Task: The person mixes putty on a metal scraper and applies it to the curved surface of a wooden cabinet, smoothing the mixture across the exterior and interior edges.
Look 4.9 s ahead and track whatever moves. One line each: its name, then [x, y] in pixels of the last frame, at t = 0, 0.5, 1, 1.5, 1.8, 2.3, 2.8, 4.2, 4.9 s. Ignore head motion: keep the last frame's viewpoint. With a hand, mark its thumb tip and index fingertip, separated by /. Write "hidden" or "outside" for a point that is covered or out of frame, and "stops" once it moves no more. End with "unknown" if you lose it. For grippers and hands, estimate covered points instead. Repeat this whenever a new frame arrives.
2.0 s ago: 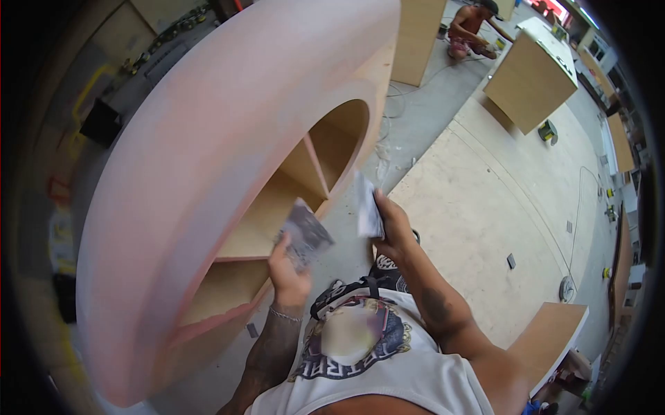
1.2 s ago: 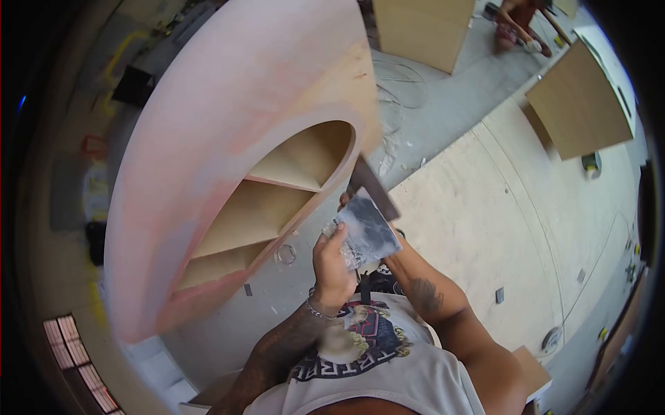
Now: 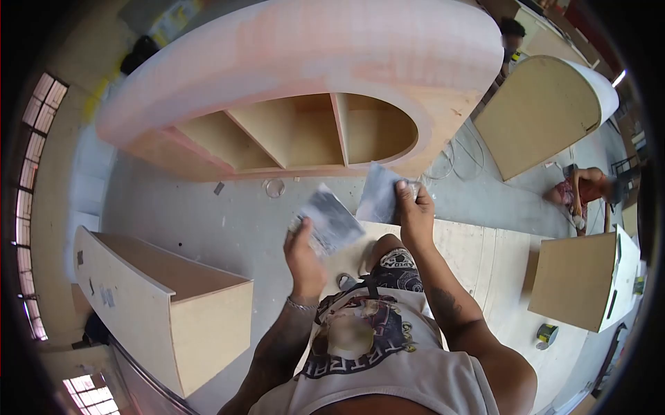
metal putty scraper: [328, 220] [378, 179] [467, 159] [447, 174] [428, 165] [420, 145] [458, 163] [413, 214] [397, 220]
metal putty scraper: [384, 195] [436, 193] [491, 133] [480, 147] [486, 171] [474, 175] [473, 172] [491, 90] [481, 70]
left hand: [306, 221]/[311, 211] [361, 178]/[363, 171] [451, 157]/[454, 149] [433, 175]/[432, 168] [411, 169]/[411, 160] [412, 155]/[404, 146] [459, 168]/[452, 159] [404, 207]/[400, 207] [384, 213]/[382, 212]
right hand: [401, 185]/[396, 183] [448, 185]/[438, 192] [504, 154]/[493, 142] [494, 141]/[485, 153] [490, 145]/[481, 154] [486, 167]/[475, 167] [483, 167]/[477, 167] [492, 97]/[492, 89] [476, 83]/[481, 68]

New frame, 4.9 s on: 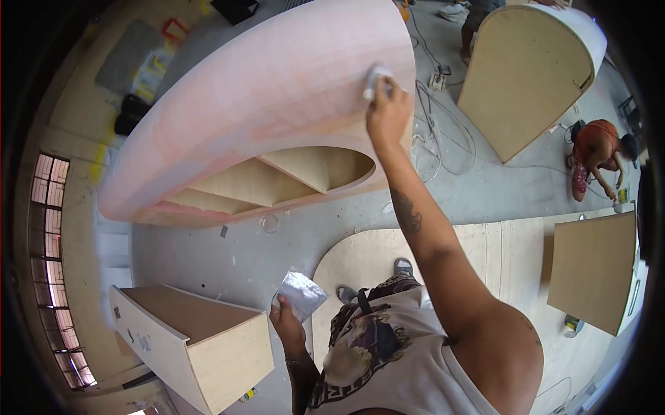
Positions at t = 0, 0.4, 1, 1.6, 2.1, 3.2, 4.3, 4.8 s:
metal putty scraper: [300, 296] [304, 282] [294, 269] [297, 281] [280, 295] [246, 308] [291, 242] [319, 250]
metal putty scraper: [378, 82] [350, 100] [324, 183] [366, 86] [323, 142] [252, 261] [309, 235] [324, 229]
left hand: [279, 296]/[288, 288] [281, 284]/[290, 275] [278, 265]/[284, 256] [276, 281]/[280, 271] [266, 297]/[268, 286] [234, 307]/[240, 298] [288, 250]/[291, 247] [313, 249]/[313, 246]
right hand: [378, 102]/[377, 80] [358, 113]/[349, 94] [344, 200]/[318, 184] [368, 105]/[361, 80] [337, 152]/[317, 135] [256, 259]/[255, 272] [316, 228]/[316, 233] [331, 226]/[330, 227]

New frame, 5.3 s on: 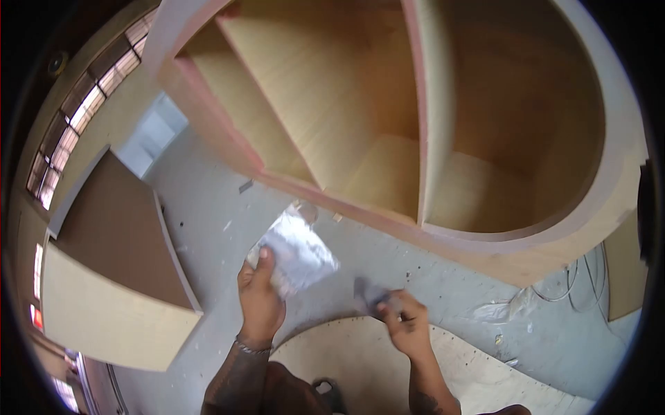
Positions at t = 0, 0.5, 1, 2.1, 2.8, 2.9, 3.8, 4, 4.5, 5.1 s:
metal putty scraper: [296, 250] [340, 313] [319, 258] [376, 316] [385, 304] [380, 300] [345, 261] [374, 289] [381, 306] [346, 298]
metal putty scraper: [372, 297] [400, 275] [381, 293] [613, 177] [582, 225] [535, 251] [383, 308] [430, 264] [407, 272] [348, 328]
left hand: [265, 251]/[284, 245] [334, 299]/[340, 297] [300, 257]/[307, 247] [375, 315]/[380, 303] [374, 292]/[386, 285] [360, 280]/[375, 278] [320, 259]/[338, 249] [344, 278]/[361, 273] [351, 291]/[363, 282] [324, 290]/[338, 284]
right hand: [381, 305]/[378, 297] [409, 289]/[404, 280] [386, 304]/[383, 292] [601, 196]/[613, 170] [575, 248]/[578, 221] [539, 275]/[537, 245] [388, 282]/[374, 288] [415, 247]/[398, 258] [394, 258]/[380, 267] [359, 292]/[336, 294]

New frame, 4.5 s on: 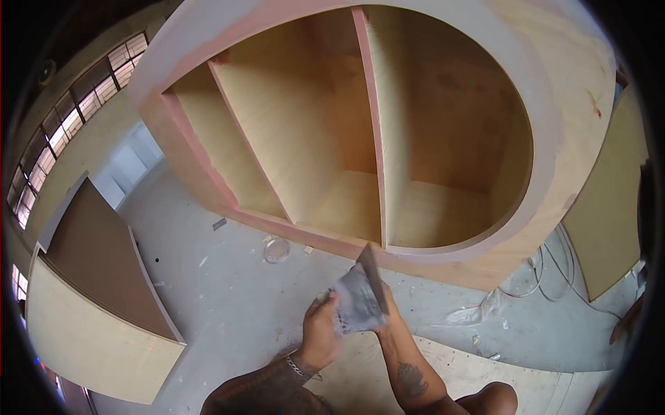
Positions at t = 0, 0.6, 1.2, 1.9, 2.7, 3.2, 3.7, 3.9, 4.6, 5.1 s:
metal putty scraper: [355, 302] [327, 297] [291, 280] [309, 284] [315, 282] [307, 275] [288, 260] [301, 261] [331, 270] [305, 260]
metal putty scraper: [374, 276] [331, 328] [311, 318] [348, 288] [367, 263] [344, 275] [331, 282] [339, 281] [370, 262] [368, 266]
left hand: [330, 292]/[338, 285] [308, 291]/[318, 286] [276, 280]/[286, 279] [289, 275]/[294, 270] [298, 275]/[310, 271] [285, 269]/[298, 264] [268, 268]/[277, 256] [287, 269]/[295, 261] [332, 283]/[329, 259] [309, 273]/[308, 254]
right hand: [361, 266]/[351, 275] [336, 295]/[316, 300] [319, 300]/[314, 308] [358, 284]/[349, 288] [379, 274]/[366, 268] [358, 283]/[348, 280] [346, 284]/[339, 281] [352, 281]/[348, 280] [383, 270]/[376, 265] [375, 274]/[368, 277]

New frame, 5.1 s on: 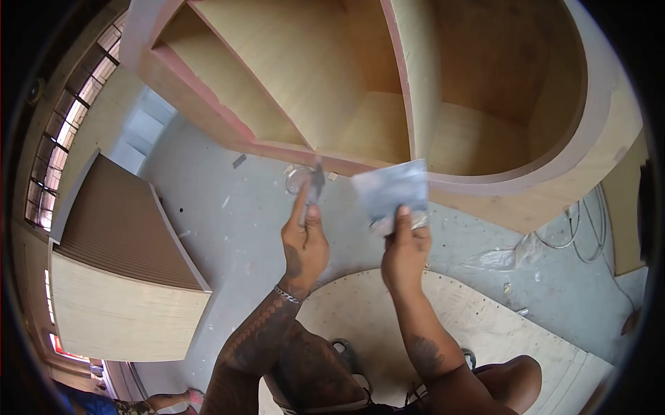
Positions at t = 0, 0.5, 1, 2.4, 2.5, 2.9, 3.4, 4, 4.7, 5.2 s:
metal putty scraper: [313, 190] [360, 211] [349, 198] [301, 188] [293, 195] [305, 202] [290, 199] [300, 198] [305, 219] [294, 197]
metal putty scraper: [394, 195] [399, 194] [371, 247] [367, 239] [394, 204] [298, 258] [359, 232] [315, 254] [316, 244] [391, 200]
left hand: [318, 206]/[318, 182] [349, 242]/[373, 209] [341, 231]/[355, 197] [297, 200]/[299, 185] [270, 197]/[284, 189] [311, 218]/[321, 223] [272, 203]/[281, 196] [281, 206]/[290, 195] [293, 209]/[300, 210] [298, 209]/[294, 198]
right hand: [403, 206]/[393, 209] [421, 195]/[404, 195] [389, 216]/[385, 227] [382, 217]/[370, 215] [410, 197]/[402, 193] [321, 285]/[307, 268] [365, 239]/[358, 214] [336, 260]/[320, 234] [348, 261]/[321, 242] [403, 203]/[398, 201]

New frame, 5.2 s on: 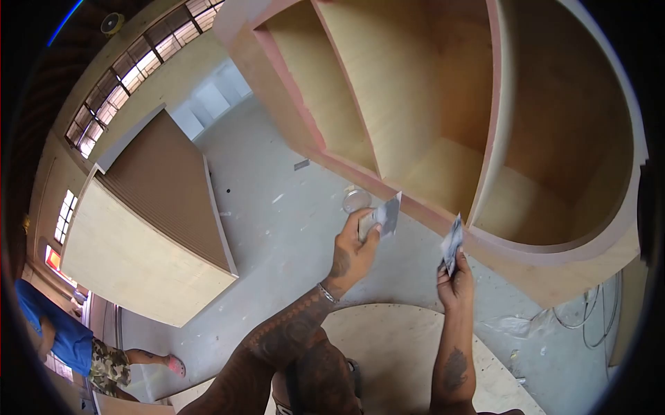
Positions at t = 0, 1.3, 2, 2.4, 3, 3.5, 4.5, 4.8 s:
metal putty scraper: [381, 218] [429, 243] [420, 231] [435, 243] [458, 262] [382, 219] [411, 248] [383, 236]
metal putty scraper: [452, 245] [460, 235] [439, 245] [451, 234] [461, 245] [478, 241] [433, 276] [406, 235]
left hand: [382, 230]/[380, 219] [409, 270]/[440, 242] [408, 250]/[428, 221] [408, 246]/[416, 217] [429, 278]/[461, 274] [373, 217]/[381, 216] [398, 229]/[406, 234] [375, 221]/[379, 226]
right hand: [461, 251]/[457, 247] [472, 245]/[465, 245] [453, 252]/[447, 257] [455, 247]/[457, 234] [465, 242]/[456, 248] [485, 251]/[485, 244] [439, 268]/[439, 268] [419, 255]/[413, 248]

